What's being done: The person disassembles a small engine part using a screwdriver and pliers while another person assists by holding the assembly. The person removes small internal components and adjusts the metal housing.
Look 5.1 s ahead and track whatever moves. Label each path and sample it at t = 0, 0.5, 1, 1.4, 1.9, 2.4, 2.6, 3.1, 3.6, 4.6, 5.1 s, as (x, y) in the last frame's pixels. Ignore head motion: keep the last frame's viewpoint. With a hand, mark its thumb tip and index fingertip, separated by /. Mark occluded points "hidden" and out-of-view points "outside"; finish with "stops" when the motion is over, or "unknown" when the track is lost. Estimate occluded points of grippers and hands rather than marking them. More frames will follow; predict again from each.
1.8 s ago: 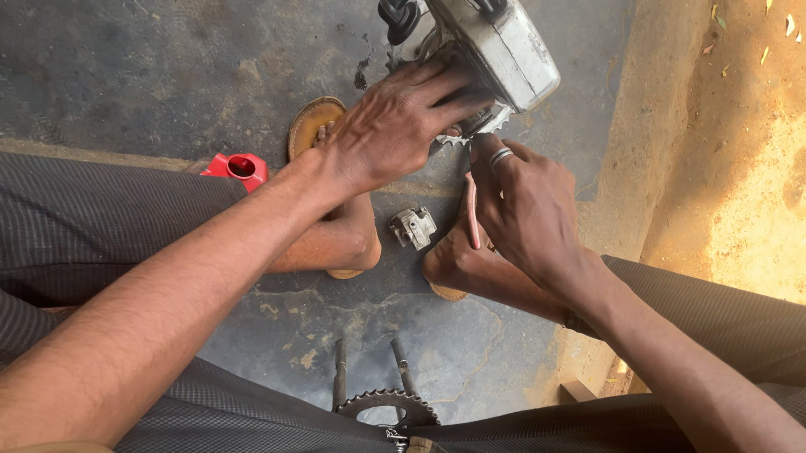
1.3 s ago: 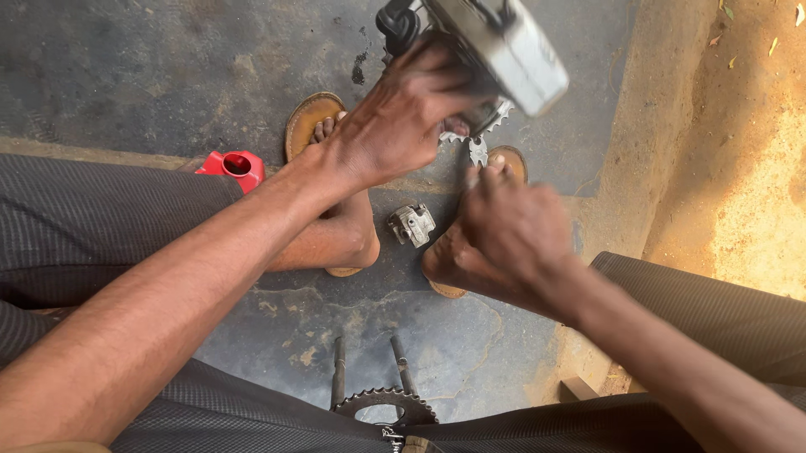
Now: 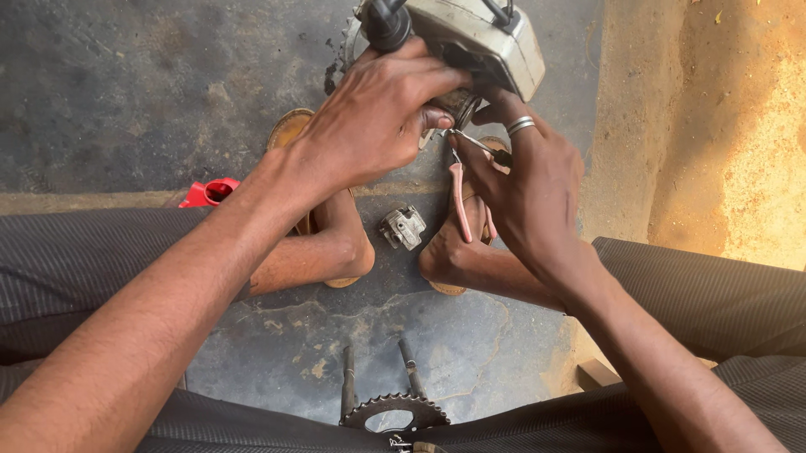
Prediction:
small engine with silver metal housing: (453, 50) (451, 53) (450, 55) (453, 57) (446, 56) (460, 60) (458, 59) (454, 60) (444, 59) (451, 66) (449, 68)
small green-handled screwdriver: (494, 154) (478, 160) (480, 167) (485, 166) (475, 166) (481, 167) (480, 164) (483, 162) (482, 162) hidden hidden
left hand: (439, 111)/(467, 80) (428, 116)/(470, 95) (419, 113)/(471, 94) (418, 115)/(474, 97) (406, 114)/(463, 101) (426, 112)/(457, 99) (428, 112)/(457, 96) (417, 111)/(458, 97) (410, 117)/(442, 104) (418, 116)/(454, 107) (413, 98)/(467, 90)
right hand: (458, 141)/(485, 90) (473, 153)/(489, 106) (460, 168)/(481, 104) (451, 156)/(476, 119) (441, 148)/(468, 126) (446, 143)/(472, 142) (444, 140)/(462, 141) (443, 145)/(468, 131) (436, 155)/(473, 120) (460, 154)/(457, 151) (440, 197)/(441, 196)

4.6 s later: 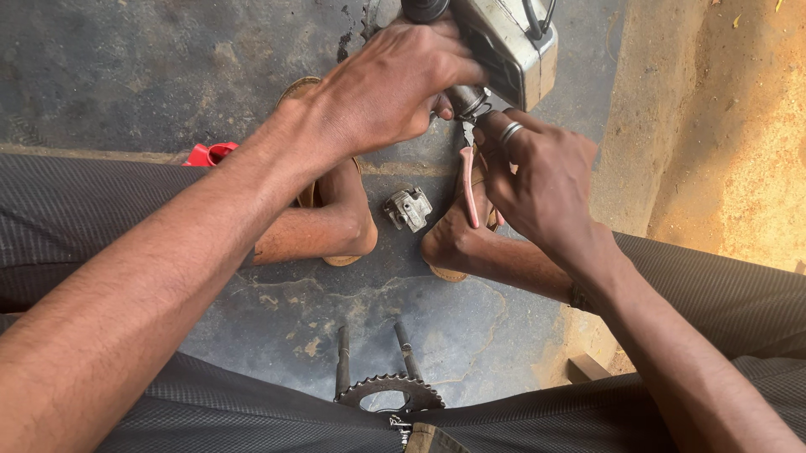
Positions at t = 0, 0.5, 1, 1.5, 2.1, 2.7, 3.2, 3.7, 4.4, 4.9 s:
small engine with silver metal housing: (482, 45) (480, 47) (488, 42) (482, 41) (491, 30) (526, 16) (458, 21) (446, 42) (471, 110) (481, 146)
small green-handled screwdriver: hidden hidden hidden (444, 176) hidden hidden hidden hidden hidden (497, 46)
left hand: (442, 96)/(481, 88) (438, 77)/(496, 72) (451, 110)/(495, 84) (453, 113)/(482, 62) (445, 105)/(475, 48) (467, 55)/outside (499, 106)/(492, 46) (528, 110)/(518, 81) (373, 132)/(349, 112) (374, 136)/(355, 116)
right hand: (483, 138)/(479, 135) (453, 183)/(453, 183) (443, 192)/(447, 189) (449, 175)/(458, 181) (503, 71)/(549, 28) (562, 11)/(600, 6) (529, 38)/outside (526, 75)/outside (502, 90)/(509, 58) (491, 76)/(485, 52)

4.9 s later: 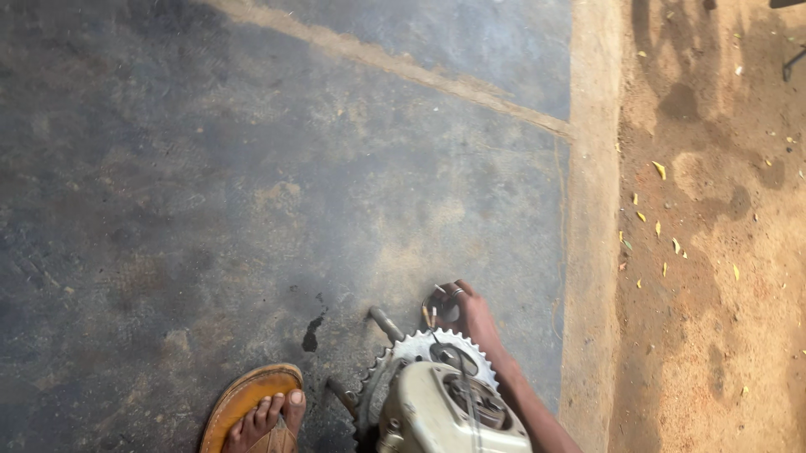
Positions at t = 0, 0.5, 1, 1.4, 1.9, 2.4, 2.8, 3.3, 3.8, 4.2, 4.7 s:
small engine with silver metal housing: (441, 409) (422, 402) outside stops
small green-handled screwdriver: (446, 292) (539, 274) outside outside outside outside outside outside outside outside outside
thin metal piston ring: (441, 302) (505, 271) outside outside outside outside outside outside outside outside outside
left hand: (324, 379)/(304, 358) (428, 415)/(411, 379) outside outside outside outside outside outside outside outside outside
right hand: (442, 318)/(435, 296) (508, 286)/(508, 272) outside outside outside outside outside outside outside outside outside

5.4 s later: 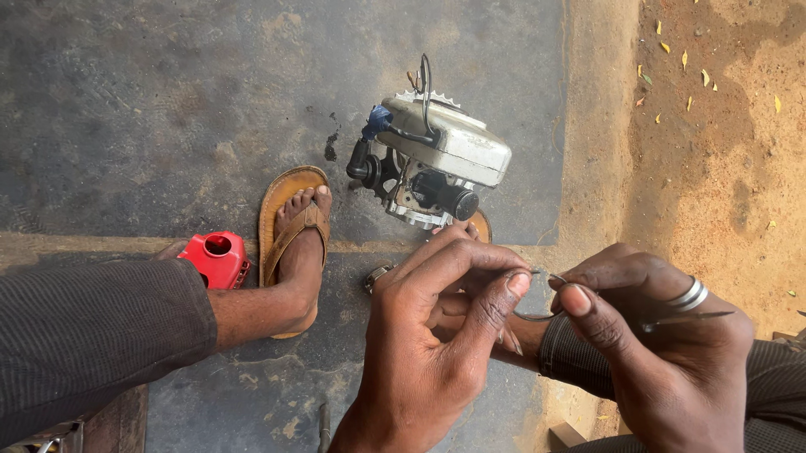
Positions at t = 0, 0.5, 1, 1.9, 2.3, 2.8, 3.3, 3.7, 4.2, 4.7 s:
small green-handled screwdriver: (649, 325) (669, 342) (658, 326) (614, 275) (603, 277) (540, 262) (519, 223) (514, 214) (503, 220) (514, 211)
thin metal piston ring: (536, 296) (538, 282) (535, 274) (522, 263) (519, 265) (475, 254) (469, 207) (466, 199) (467, 200) (480, 199)
left hand: (520, 280)/(522, 277) (507, 272)/(516, 264) (505, 270)/(513, 254) (496, 265)/(499, 237) (494, 262)/(505, 242) (470, 247)/(474, 234) (455, 214)/(453, 203) (449, 209)/(449, 193) (451, 207)/(453, 191) (445, 203)/(450, 185)
right hand: (570, 296)/(570, 291) (568, 300)/(578, 275) (565, 299)/(573, 268) (550, 283)/(552, 244) (545, 284)/(540, 264) (496, 263)/(493, 251) (483, 219)/(486, 210) (478, 207)/(482, 194) (476, 205)/(477, 197) (483, 203)/(483, 198)

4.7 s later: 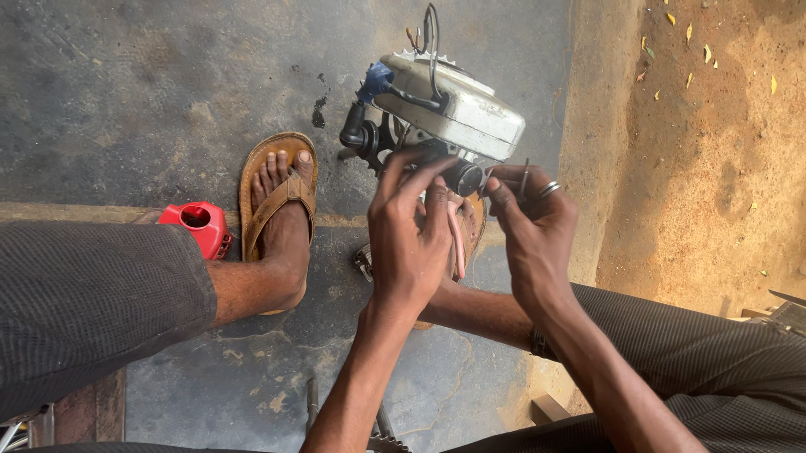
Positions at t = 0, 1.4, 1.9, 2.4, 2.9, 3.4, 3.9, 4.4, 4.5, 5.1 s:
small green-handled screwdriver: (521, 195) hidden hidden (492, 210) (481, 200) (456, 182) (450, 176) (441, 165) (460, 176) (538, 219)
thin metal piston ring: (486, 181) hidden hidden hidden (411, 233) (411, 233) (411, 233) (411, 233) (411, 233) hidden
left hand: (450, 186)/(455, 166) (440, 189)/(433, 145) (425, 185)/(425, 140) (430, 189)/(435, 140) (431, 165)/(435, 141) (425, 168)/(433, 146) (418, 163)/(430, 140) (431, 170)/(438, 145) (426, 168)/(433, 141) (476, 204)/(465, 158)
right hand: (489, 186)/(488, 180) (418, 241)/(413, 234) (435, 243)/(436, 238) (472, 196)/(461, 194) (460, 182)/(453, 200) (453, 172)/(455, 197) (448, 170)/(457, 203) (452, 163)/(462, 205) (460, 170)/(470, 207) (527, 230)/(520, 203)

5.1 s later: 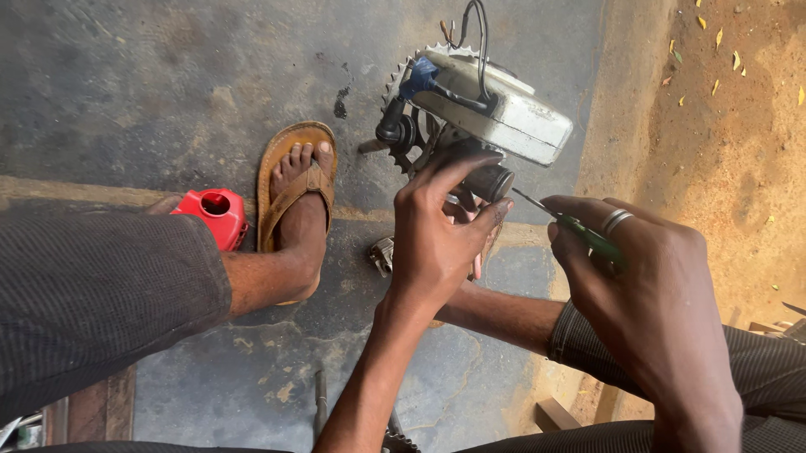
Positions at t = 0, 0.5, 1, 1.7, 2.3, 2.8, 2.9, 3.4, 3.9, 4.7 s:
small engine with silver metal housing: (476, 116) (469, 113) (474, 121) (470, 115) (483, 115) (482, 114) (481, 114) (492, 114) (490, 117) (500, 113)
small green-handled screwdriver: (573, 226) (581, 217) (546, 263) (505, 246) (511, 235) (510, 216) (507, 216) (510, 215) (510, 220) (511, 208)
left hand: (505, 206)/(497, 158) (493, 208)/(502, 158) (476, 194)/(500, 168) (478, 190)/(510, 162) (476, 193)/(516, 164) (468, 193)/(513, 153) (471, 193)/(514, 153) (477, 196)/(515, 158) (503, 199)/(527, 148) (504, 182)/(537, 150)
right hand: (561, 237)/(553, 209) (572, 226)/(563, 202) (545, 260)/(535, 251) (501, 252)/(500, 240) (516, 241)/(504, 234) (524, 231)/(507, 219) (525, 230)/(509, 215) (518, 224)/(509, 211) (516, 226)/(508, 213) (517, 218)/(512, 201)

